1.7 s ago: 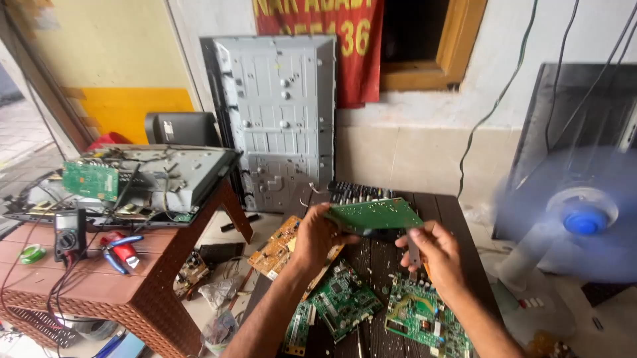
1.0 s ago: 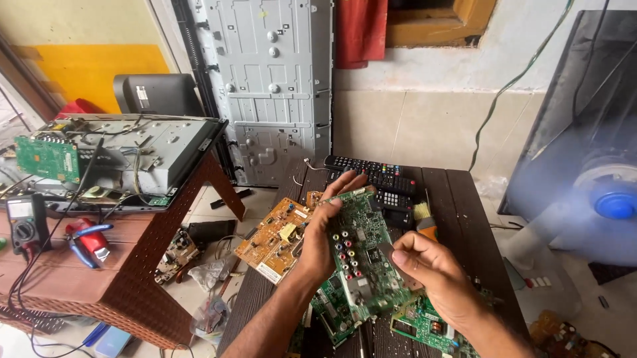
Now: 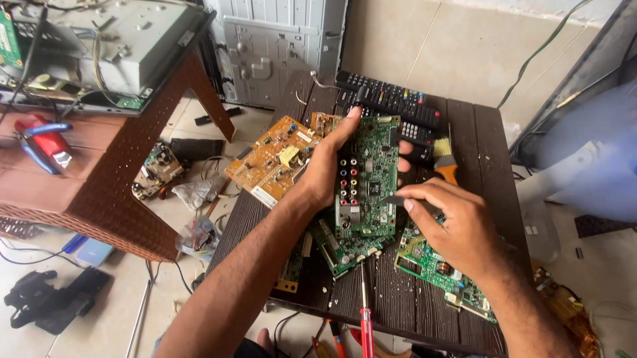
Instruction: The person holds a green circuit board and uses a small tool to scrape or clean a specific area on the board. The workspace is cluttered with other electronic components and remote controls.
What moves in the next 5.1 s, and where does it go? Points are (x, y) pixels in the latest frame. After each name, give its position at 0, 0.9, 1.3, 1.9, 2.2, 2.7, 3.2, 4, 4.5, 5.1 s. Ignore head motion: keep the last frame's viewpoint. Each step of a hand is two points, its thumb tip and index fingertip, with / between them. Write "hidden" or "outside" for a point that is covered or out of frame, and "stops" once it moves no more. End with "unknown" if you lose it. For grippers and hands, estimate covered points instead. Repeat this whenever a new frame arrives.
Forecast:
left hand: (367, 117)/(395, 135) (364, 115)/(394, 129) (366, 109)/(397, 123) (374, 107)/(396, 119) (374, 109)/(394, 121) (376, 106)/(401, 123) (378, 108)/(392, 118) (372, 111)/(392, 122) (376, 107)/(395, 119) (377, 105)/(391, 115)
right hand: (408, 200)/(396, 191) (407, 198)/(396, 192) (405, 200)/(395, 197) (410, 200)/(400, 196) (409, 199)/(398, 195) (406, 200)/(397, 198) (407, 199)/(397, 195) (410, 202)/(401, 199) (406, 204)/(398, 203) (407, 207)/(402, 205)

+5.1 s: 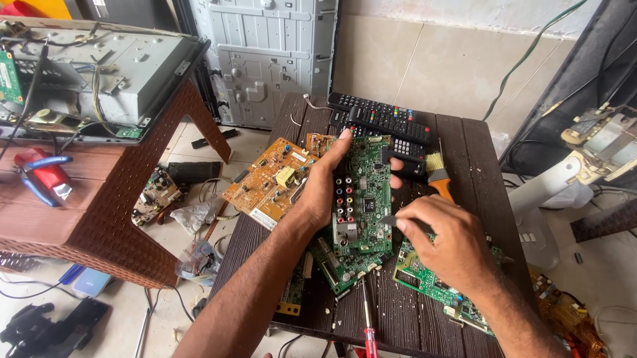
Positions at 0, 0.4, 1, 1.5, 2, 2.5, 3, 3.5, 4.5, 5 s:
left hand: (367, 130)/(382, 136) (362, 133)/(383, 140) (364, 132)/(392, 145) (366, 131)/(392, 143) (365, 134)/(387, 144) (364, 133)/(388, 145) (362, 133)/(389, 146) (368, 130)/(392, 144) (365, 128)/(387, 141) (364, 128)/(383, 140)

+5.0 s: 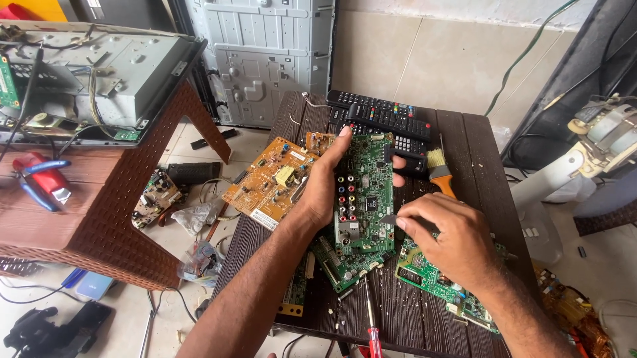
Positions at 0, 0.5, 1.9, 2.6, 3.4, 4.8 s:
small flat metal scraper blade: (391, 220) (387, 227) (388, 224) (390, 222) (399, 155) (390, 190)
left hand: (365, 126)/(384, 138) (357, 129)/(387, 142) (352, 133)/(397, 153) (350, 126)/(408, 163) (357, 115)/(381, 146) (343, 133)/(346, 139)
right hand: (403, 220)/(398, 216) (397, 224)/(392, 221) (399, 224)/(395, 220) (398, 223)/(399, 216) (404, 156)/(400, 149) (398, 190)/(394, 187)

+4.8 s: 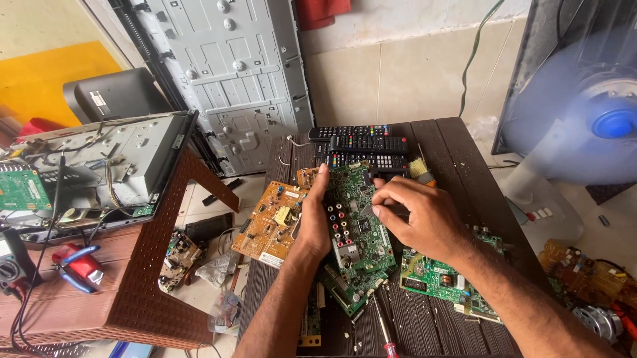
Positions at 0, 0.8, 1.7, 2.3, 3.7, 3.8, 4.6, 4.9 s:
small flat metal scraper blade: (370, 211) (363, 215) (368, 218) (381, 217) (381, 225) stops
left hand: (320, 169)/(329, 171) (317, 169)/(326, 172) (319, 170)/(324, 170) (334, 157)/(351, 165) stops
right hand: (378, 209)/(373, 208) (370, 211)/(363, 210) (376, 212)/(371, 214) (388, 213)/(387, 215) (384, 223)/(385, 224) stops

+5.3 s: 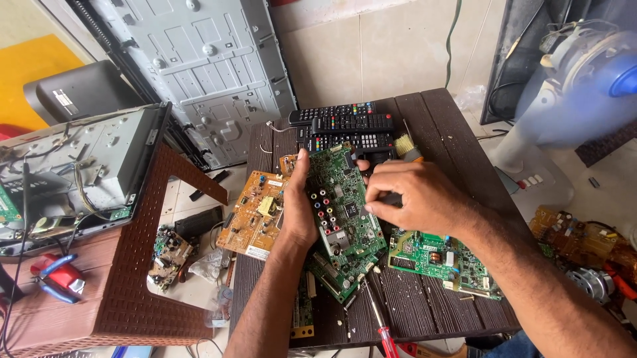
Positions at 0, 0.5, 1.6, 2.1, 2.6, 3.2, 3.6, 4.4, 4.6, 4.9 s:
small flat metal scraper blade: (365, 208) (366, 207) (381, 214) (382, 210) (381, 209) (382, 208) (383, 211) stops
left hand: (310, 140)/(331, 144) (309, 143)/(344, 150) (309, 144)/(343, 150) (309, 145)/(338, 151) (310, 142)/(347, 150) stops
right hand: (369, 205)/(371, 206) (369, 205)/(373, 206) (374, 217)/(377, 217) (376, 214)/(376, 212) (372, 211)/(376, 211) (373, 212)/(375, 209) (372, 216)/(375, 213) (372, 217)/(373, 216) (371, 223)/(372, 221) (372, 217)/(374, 217)

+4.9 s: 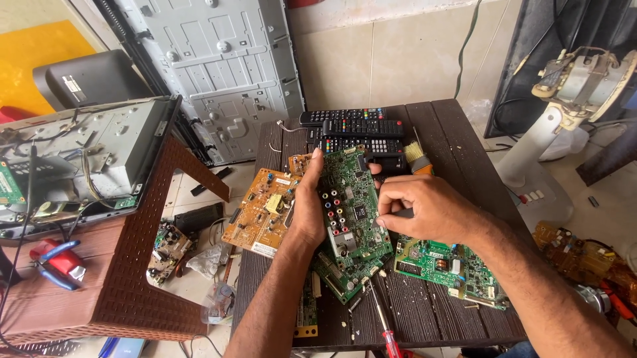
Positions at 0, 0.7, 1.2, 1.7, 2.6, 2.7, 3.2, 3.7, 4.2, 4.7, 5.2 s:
green circuit board with colored RCA jacks: (352, 206) (353, 205) (352, 205) (352, 205) (352, 205) (352, 205) (352, 205) (353, 201) (351, 194) (358, 170) (365, 169)
small flat metal scraper blade: (390, 216) (388, 221) (388, 219) (388, 216) (389, 216) (388, 217) (387, 221) (385, 190) hidden hidden hidden
left hand: (323, 141)/(355, 152) (323, 138)/(360, 149) (326, 138)/(358, 150) (325, 140)/(358, 150) (324, 140)/(352, 148) (323, 143)/(354, 151) (320, 138)/(355, 147) (299, 146)/(350, 146) (291, 157)/(301, 154) (306, 157)/(325, 131) (321, 163)/(344, 144)
right hand: (381, 219)/(383, 219) (377, 224)/(381, 224) (377, 222)/(379, 221) (381, 219)/(383, 219) (381, 219)/(385, 218) (380, 221)/(384, 220) (378, 224)/(381, 223) (393, 190)/(394, 188) (397, 187)/(388, 191) (390, 181)/(391, 179) (393, 180)/(391, 174)

